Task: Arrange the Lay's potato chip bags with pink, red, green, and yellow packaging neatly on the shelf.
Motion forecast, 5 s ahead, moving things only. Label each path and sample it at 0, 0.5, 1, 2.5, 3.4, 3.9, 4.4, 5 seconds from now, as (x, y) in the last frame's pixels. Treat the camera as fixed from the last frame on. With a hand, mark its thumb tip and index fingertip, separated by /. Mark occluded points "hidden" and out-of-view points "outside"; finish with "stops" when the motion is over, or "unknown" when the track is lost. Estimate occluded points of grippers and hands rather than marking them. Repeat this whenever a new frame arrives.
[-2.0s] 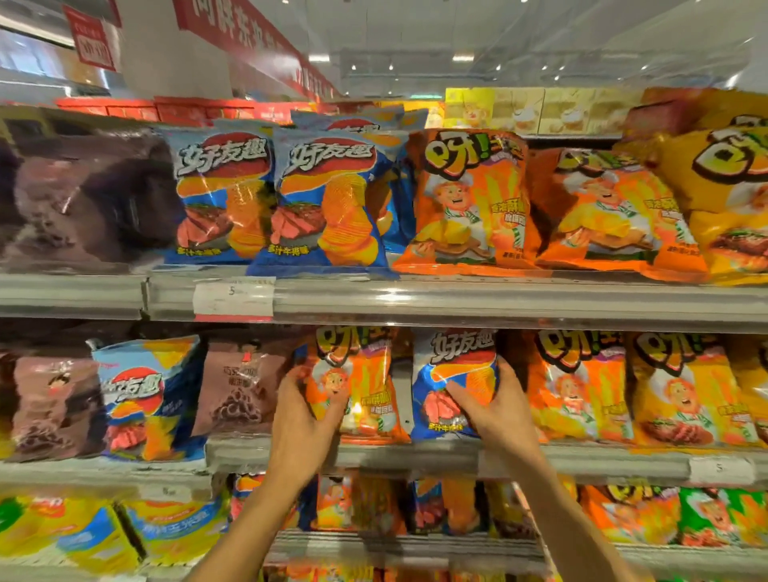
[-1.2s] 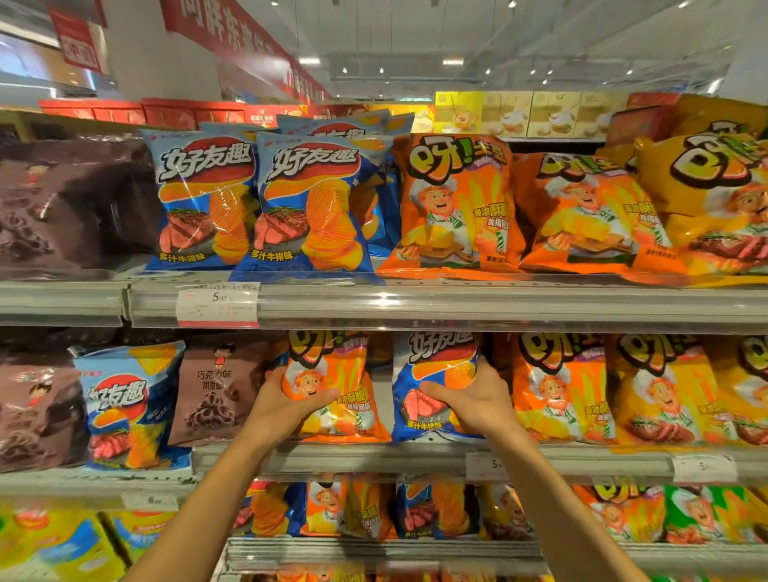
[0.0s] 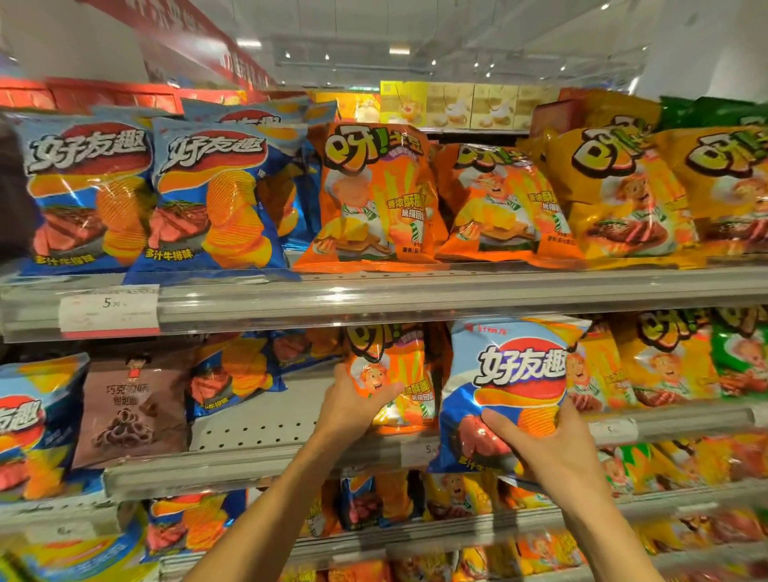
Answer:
blue chip bag: (509, 396) (374, 405) (269, 381) (211, 387) stops
blue chip bag: (34, 426) (34, 426) (34, 426) (34, 426) (43, 425) outside (69, 412) (158, 382)
brown chocolate snack bag: (133, 402) (133, 402) (133, 402) (133, 402) (131, 402) (136, 396) (236, 409) (260, 444)
left hand: (402, 381)/(367, 366) (266, 439)/(265, 436) (202, 489)/(206, 445) outside (27, 474)/(27, 454) outside (45, 410)/(47, 418) (134, 393)/(128, 378)
right hand: (483, 419)/(512, 384) (359, 436)/(377, 396) (250, 389)/(299, 366) (106, 425)/(156, 386) (93, 426)/(149, 387) (93, 419)/(159, 379) (201, 436)/(248, 393) (214, 469)/(286, 424)

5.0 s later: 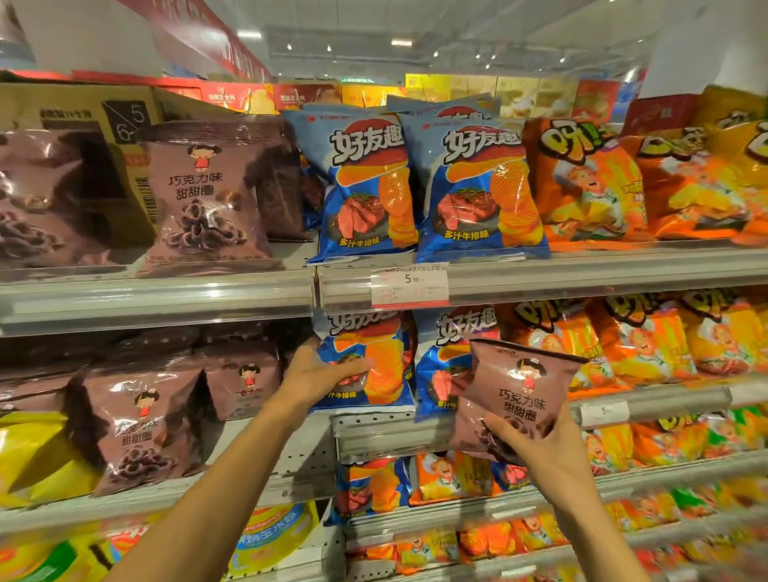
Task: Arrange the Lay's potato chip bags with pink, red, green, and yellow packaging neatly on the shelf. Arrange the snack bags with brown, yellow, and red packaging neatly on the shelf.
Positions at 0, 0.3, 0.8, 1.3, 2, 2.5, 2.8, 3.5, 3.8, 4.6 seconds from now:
blue chip bag: (364, 358) (368, 364) (382, 363) (396, 369) stops
brown chocolate snack bag: (514, 402) (524, 415) (491, 421) (358, 434) (273, 415) stops
yellow snack bag: (38, 460) (38, 460) (38, 460) (38, 460) (38, 460) (38, 460) (38, 460) (32, 453) (37, 455) (101, 422)
left hand: (373, 364)/(356, 352) (385, 382)/(370, 381) (397, 385)/(375, 377) (216, 483)/(205, 476) (172, 519)/(167, 502) (175, 514)/(171, 504) (154, 507)/(166, 492) outside outside outside
right hand: (488, 423)/(515, 386) (498, 436)/(525, 400) (469, 447)/(492, 407) (324, 473)/(360, 410) (250, 444)/(284, 414) (244, 437)/(273, 427) (251, 452)/(275, 421) outside outside/(27, 472) (22, 469)/(76, 434)

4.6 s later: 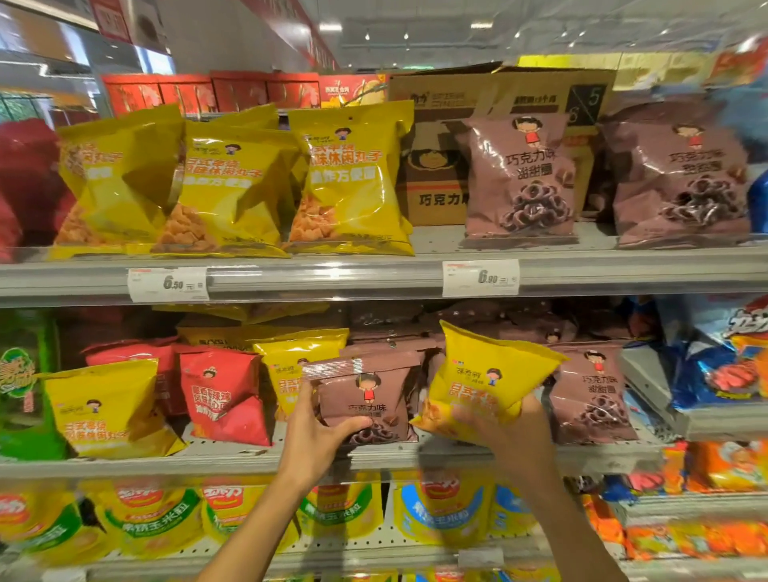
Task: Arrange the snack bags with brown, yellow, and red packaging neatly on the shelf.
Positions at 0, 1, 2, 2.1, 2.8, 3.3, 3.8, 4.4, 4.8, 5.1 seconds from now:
brown chocolate snack bag: (366, 398) (421, 400) stops
yellow snack bag: (486, 382) (443, 440) (302, 399) (307, 398) stops
yellow snack bag: (110, 408) (110, 408) (110, 408) (110, 408) (110, 408) (110, 408) (115, 407) (108, 410) (210, 422) (254, 462)
left hand: (374, 422)/(335, 376) (336, 438)/(336, 435) (231, 499)/(221, 463) (231, 500)/(221, 462) (207, 496)/(213, 460) outside outside (30, 446)/(19, 428) (139, 416)/(139, 395) (215, 419)/(213, 373)
right hand: (452, 415)/(473, 389) (413, 478)/(442, 430) (278, 424)/(311, 397) (276, 426)/(309, 399) (303, 456)/(312, 447) (100, 457)/(142, 430) (55, 448)/(135, 397) (57, 439)/(116, 400) (156, 454)/(234, 434) (223, 487)/(269, 454)

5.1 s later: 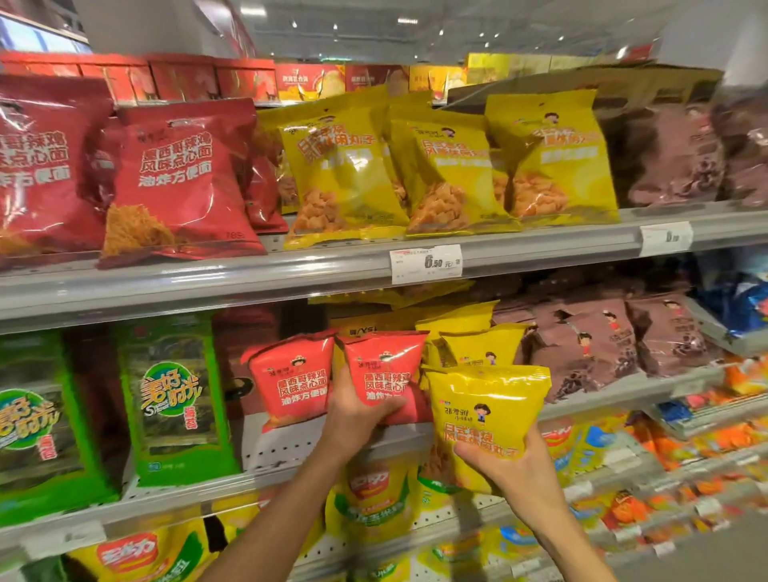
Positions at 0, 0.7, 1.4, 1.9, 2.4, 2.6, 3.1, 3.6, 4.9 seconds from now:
yellow snack bag: (484, 425) (461, 425) (408, 376) (395, 370) (381, 377) stops
red snack bag: (386, 373) (335, 375) (304, 396) (300, 409) stops
green seaweed pack: (176, 397) (176, 397) (176, 397) (176, 397) (176, 397) (176, 397) (176, 397) (176, 397) (106, 445)
left hand: (406, 400)/(364, 361) (367, 396)/(322, 366) (309, 405)/(283, 387) (291, 415)/(278, 405) (274, 507)/(274, 465) (270, 518)/(273, 476) (275, 492)/(269, 452) (78, 557)/(91, 523) outside
right hand: (457, 454)/(481, 418) (429, 443)/(454, 413) (380, 398)/(423, 360) (370, 389)/(408, 349) (359, 397)/(383, 361) (358, 395)/(377, 371) (374, 408)/(402, 383) (248, 460)/(248, 454) (109, 479)/(140, 455)

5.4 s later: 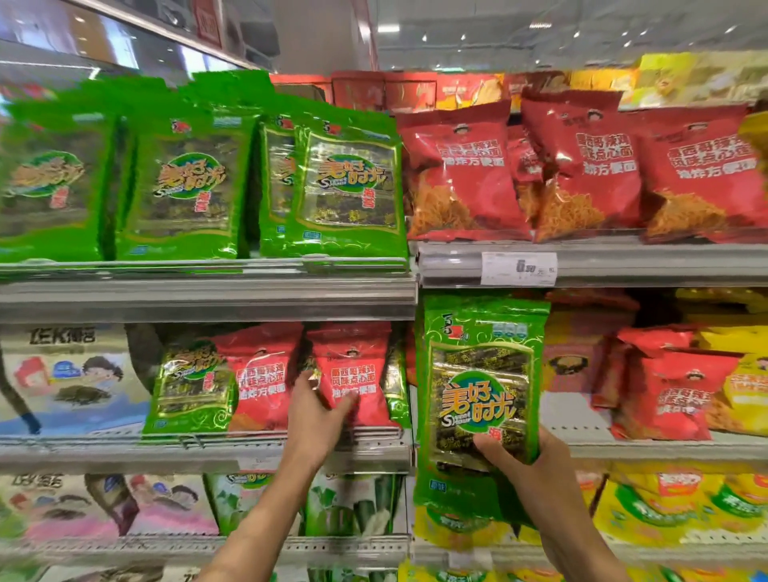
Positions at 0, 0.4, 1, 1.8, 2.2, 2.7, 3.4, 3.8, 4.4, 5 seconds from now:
green seaweed pack: (478, 408) (474, 422) (459, 438) (354, 367) (365, 368) (359, 369) stops
red snack bag: (352, 372) (354, 372) (344, 369) (204, 450) (210, 458) (216, 460) (428, 405) (564, 362) (563, 372) (559, 370)
left hand: (355, 396)/(319, 374) (381, 403)/(334, 370) (364, 381)/(324, 356) (218, 482)/(193, 443) (224, 487)/(205, 447) (232, 490)/(212, 447) (453, 443)/(417, 407) (589, 387)/(538, 361) (575, 388)/(544, 376) (526, 444)/(508, 423)
right hand: (477, 437)/(483, 427) (473, 454)/(481, 439) (456, 466)/(470, 447) (343, 360)/(371, 350) (355, 368)/(404, 359) (359, 376)/(408, 348) (558, 430)/(557, 461) (603, 432)/(602, 459) (610, 430)/(598, 461) (562, 414)/(559, 440)

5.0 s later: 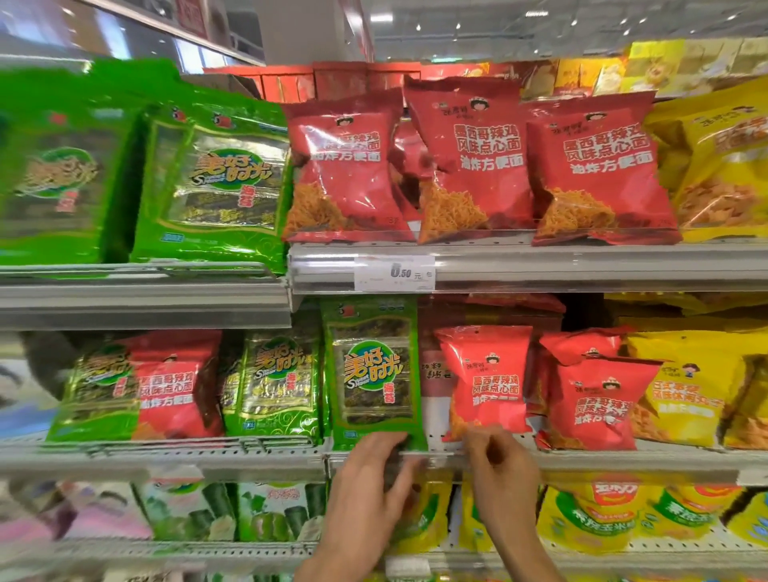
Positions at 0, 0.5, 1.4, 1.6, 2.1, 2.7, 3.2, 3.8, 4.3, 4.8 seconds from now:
green seaweed pack: (373, 372) (371, 370) (311, 405) (318, 416) (349, 421) (469, 424) (517, 442) (311, 430) (184, 384) (182, 378)
red snack bag: (174, 384) (174, 384) (191, 380) (192, 382) (202, 375) (350, 363) (380, 383) (427, 384) stops
left hand: (419, 458)/(411, 434) (234, 474)/(232, 456) (199, 412)/(191, 385) (197, 412)/(198, 389) (208, 396)/(193, 369) (362, 391)/(343, 366) (408, 418)/(386, 396) (231, 436)/(229, 419) (129, 488)/(124, 454) (136, 486)/(127, 448)
right hand: (471, 424)/(466, 452) (373, 384)/(391, 367) (328, 412)/(342, 394) (322, 425)/(347, 408) (353, 433)/(367, 422) (471, 443)/(478, 427) (515, 462)/(524, 446) (316, 444)/(331, 435) (182, 373)/(241, 356) (179, 370)/(242, 358)

